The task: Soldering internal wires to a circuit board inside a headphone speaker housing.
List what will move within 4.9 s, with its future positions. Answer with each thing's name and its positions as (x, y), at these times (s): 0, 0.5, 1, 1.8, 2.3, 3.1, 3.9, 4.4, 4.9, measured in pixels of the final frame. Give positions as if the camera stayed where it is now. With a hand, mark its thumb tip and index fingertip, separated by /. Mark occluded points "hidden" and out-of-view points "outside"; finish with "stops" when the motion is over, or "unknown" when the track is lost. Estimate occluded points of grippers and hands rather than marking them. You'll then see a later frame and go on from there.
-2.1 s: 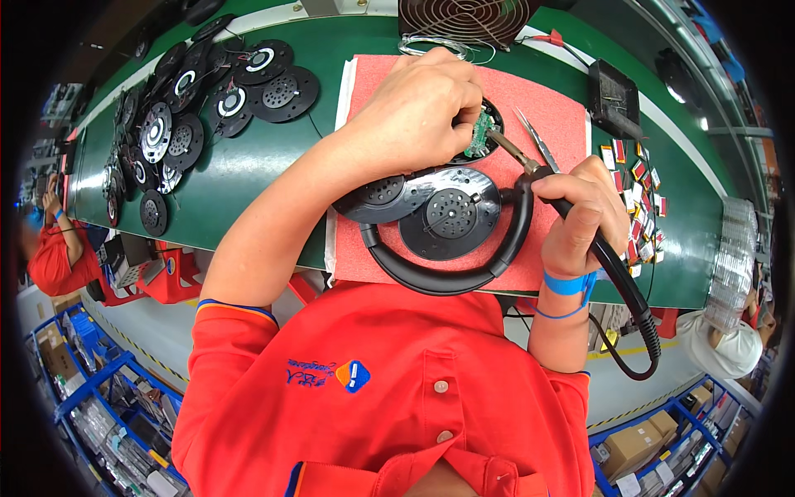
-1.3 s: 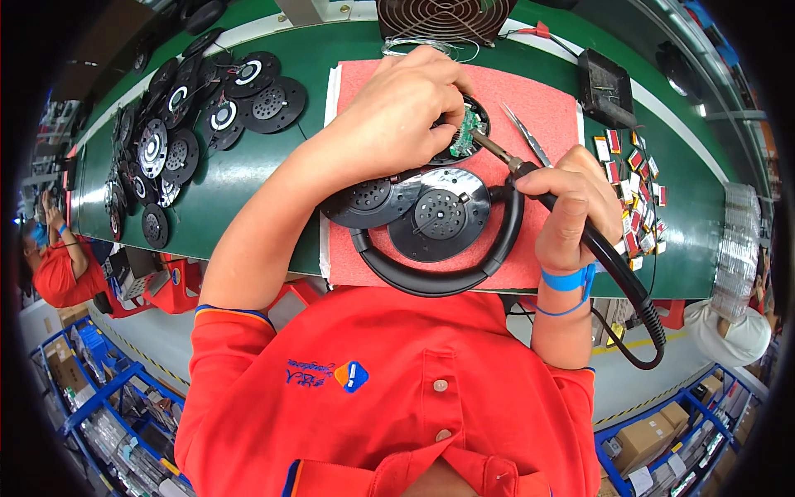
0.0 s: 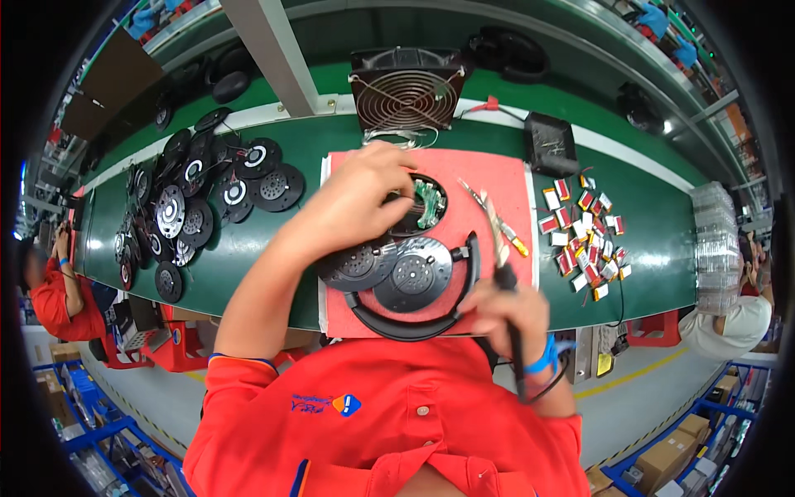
soldering iron: (508, 293) (548, 321) (638, 128) (536, 210) (529, 206) (562, 228) (535, 222) (525, 216) (518, 200)
black headphones with open earcup: (412, 263) (442, 271) (624, 97) (633, 126) stops
black headphones with open earcup: (229, 72) (229, 72) (236, 72) (214, 67) (398, 276) stops
round black speaker plate: (358, 262) (402, 241) (529, 181) (673, 120) hidden hidden hidden hidden hidden
round black speaker plate with silver ring: hidden hidden hidden hidden hidden hidden hidden (400, 272) (387, 244)
metal tweezers with yellow end: (494, 217) (494, 217) (494, 217) (494, 217) (500, 200) (528, 217) hidden hidden hidden
left hand: (401, 197)/(399, 192) (269, 148)/(267, 142) (213, 101)/(213, 93) (179, 61)/(169, 45) (369, 236)/(361, 219) (268, 148)/(271, 137) (229, 160)/(238, 157) (443, 234)/(442, 230) (399, 268)/(396, 240)
right hand: (467, 331)/(480, 308) (515, 325)/(522, 332) (623, 131)/(632, 121) (522, 227)/(527, 213) (522, 223)/(515, 209) (544, 229)/(546, 215) (504, 234)/(506, 220) (475, 231)/(496, 215) (461, 214)/(484, 200)

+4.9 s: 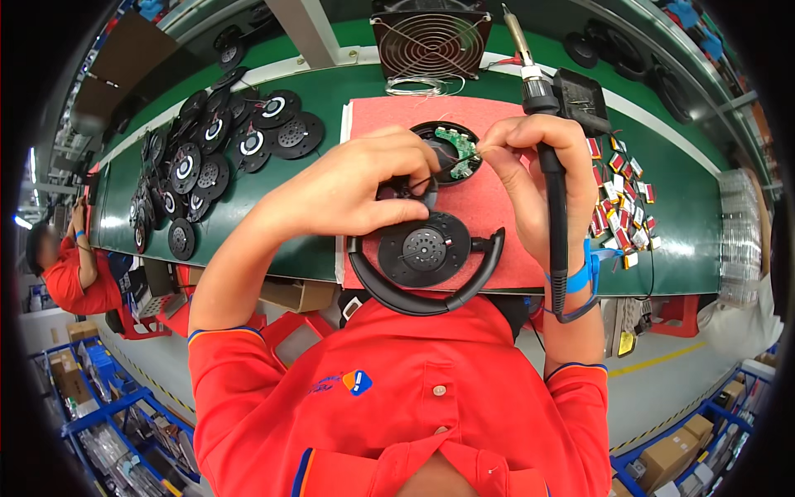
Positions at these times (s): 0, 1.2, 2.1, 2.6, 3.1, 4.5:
soldering iron: (547, 139) (535, 137) (593, 175) (546, 195) (537, 193) (537, 196)
round black speaker plate with silver ring: (407, 190) (415, 217) (409, 224) stops
left hand: (420, 214)/(418, 184) (467, 130)/(466, 139) (450, 150)/(448, 148) stops
right hand: (487, 154)/(511, 137) (483, 149)/(506, 125) (605, 207)/(580, 159) (546, 183)/(528, 182) (526, 176)/(517, 181) (540, 178)/(521, 187)

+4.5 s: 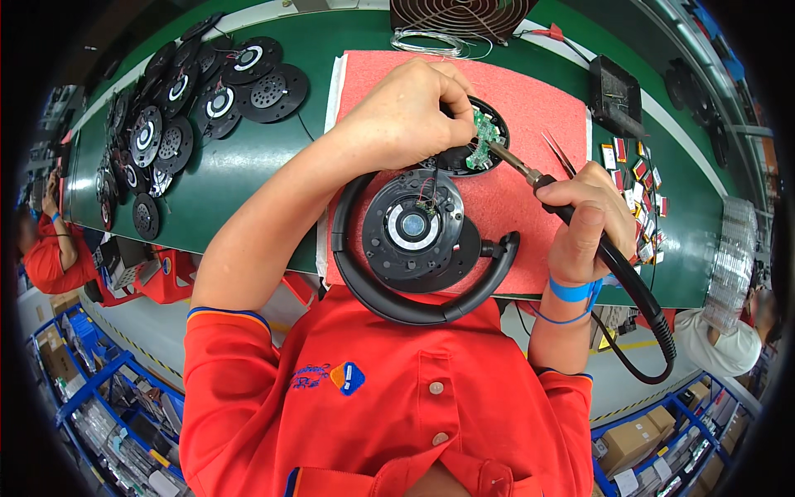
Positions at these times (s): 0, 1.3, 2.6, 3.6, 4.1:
right hand: (590, 205)/(552, 192) (585, 207)/(548, 194) (597, 216)/(555, 200) (577, 198)/(548, 194) (568, 197)/(543, 195)

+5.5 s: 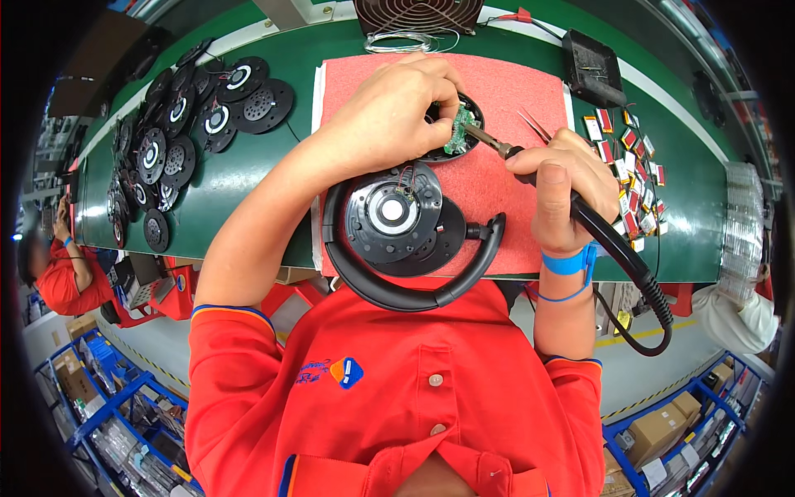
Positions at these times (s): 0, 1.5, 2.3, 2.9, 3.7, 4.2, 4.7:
soldering iron: (551, 185) (577, 241) (535, 200) (532, 203) (630, 178) (519, 274) (689, 127)
black headphones with open earcup: (414, 205) (414, 205) (414, 205) (414, 205) (408, 206) (434, 193) (670, 62)
black headphones with open earcup: hidden hidden hidden (162, 33) (162, 33) (162, 33) (194, 25)
round black speaker plate with silver ring: (393, 209) (393, 209) (393, 209) (393, 209) (393, 209) (412, 195) (676, 59)
left hand: (442, 121)/(440, 113) (445, 120)/(440, 112) (448, 118)/(442, 115) (446, 117)/(443, 114) (438, 122)/(434, 116) (221, 47)/(220, 45) (175, 58)/(170, 52)
right hand: (528, 156)/(521, 165) (544, 256)/(552, 228) (505, 181)/(512, 180) (518, 178)/(506, 176) (603, 162)/(601, 144) (492, 297)/(500, 294) (670, 115)/(685, 107)

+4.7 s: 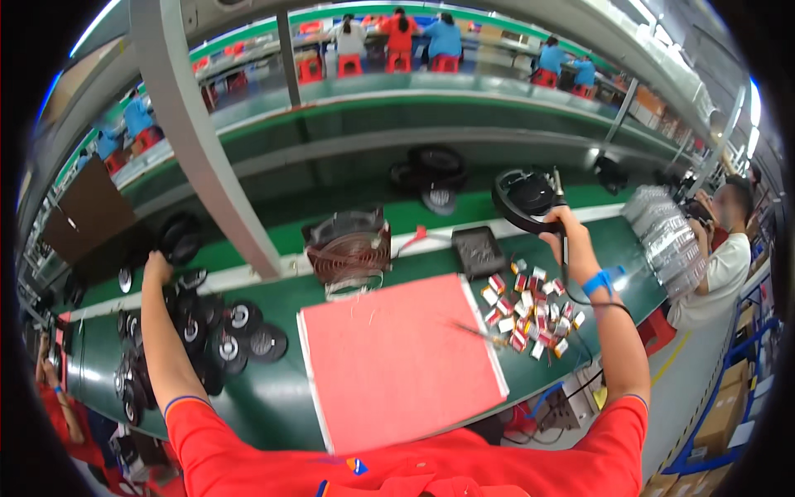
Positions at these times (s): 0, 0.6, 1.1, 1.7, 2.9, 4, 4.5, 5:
soldering iron: (563, 232) (568, 250) (454, 311) (489, 320) (448, 319) (441, 310) stops
black headphones with open earcup: (179, 239) (170, 230) (378, 377) (380, 389) (386, 393) stops
round black speaker plate: (266, 343) (266, 343) (266, 343) (266, 343) (358, 410) (364, 400) stops
left hand: (165, 266)/(160, 258) (146, 241)/(138, 231) (344, 360)/(334, 359) (383, 350)/(379, 343) (403, 355)/(404, 354) (403, 335)/(404, 334) (396, 330)/(399, 331) (398, 330)/(401, 331)
right hand: (546, 236)/(553, 221) (552, 261)/(553, 248) (448, 329)/(443, 312) (480, 326)/(475, 320) (419, 347)/(428, 327) (414, 332)/(421, 313) stops

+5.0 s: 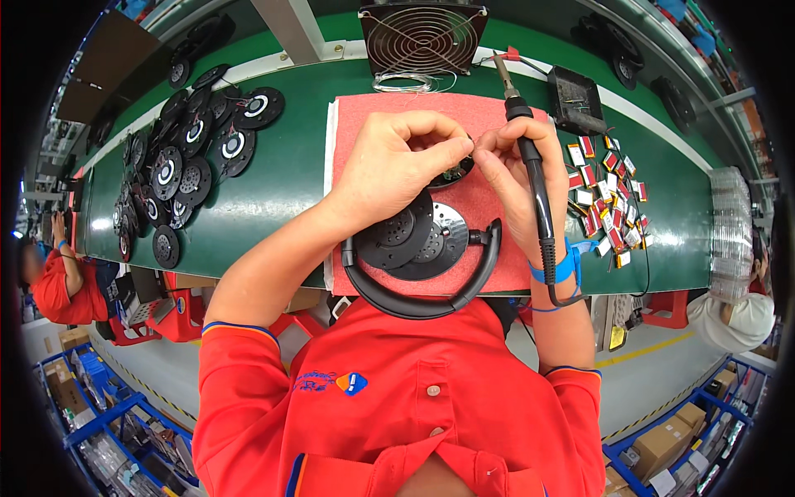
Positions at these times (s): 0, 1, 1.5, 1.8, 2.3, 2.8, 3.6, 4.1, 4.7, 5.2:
soldering iron: (527, 143) (542, 201) (533, 200) (532, 200) (529, 199) (537, 198) (533, 201) (535, 201) (529, 201) (540, 205)
left hand: (465, 143)/(466, 147) (435, 153)/(437, 146) stops
right hand: (480, 158)/(500, 132) (533, 177)/(519, 181) (527, 172)/(509, 180) (525, 171)/(510, 179) (514, 173)/(507, 179) (535, 174)/(516, 180) (529, 174)/(512, 181) (529, 175)/(512, 182) (524, 173)/(509, 182) (537, 177)/(517, 184)

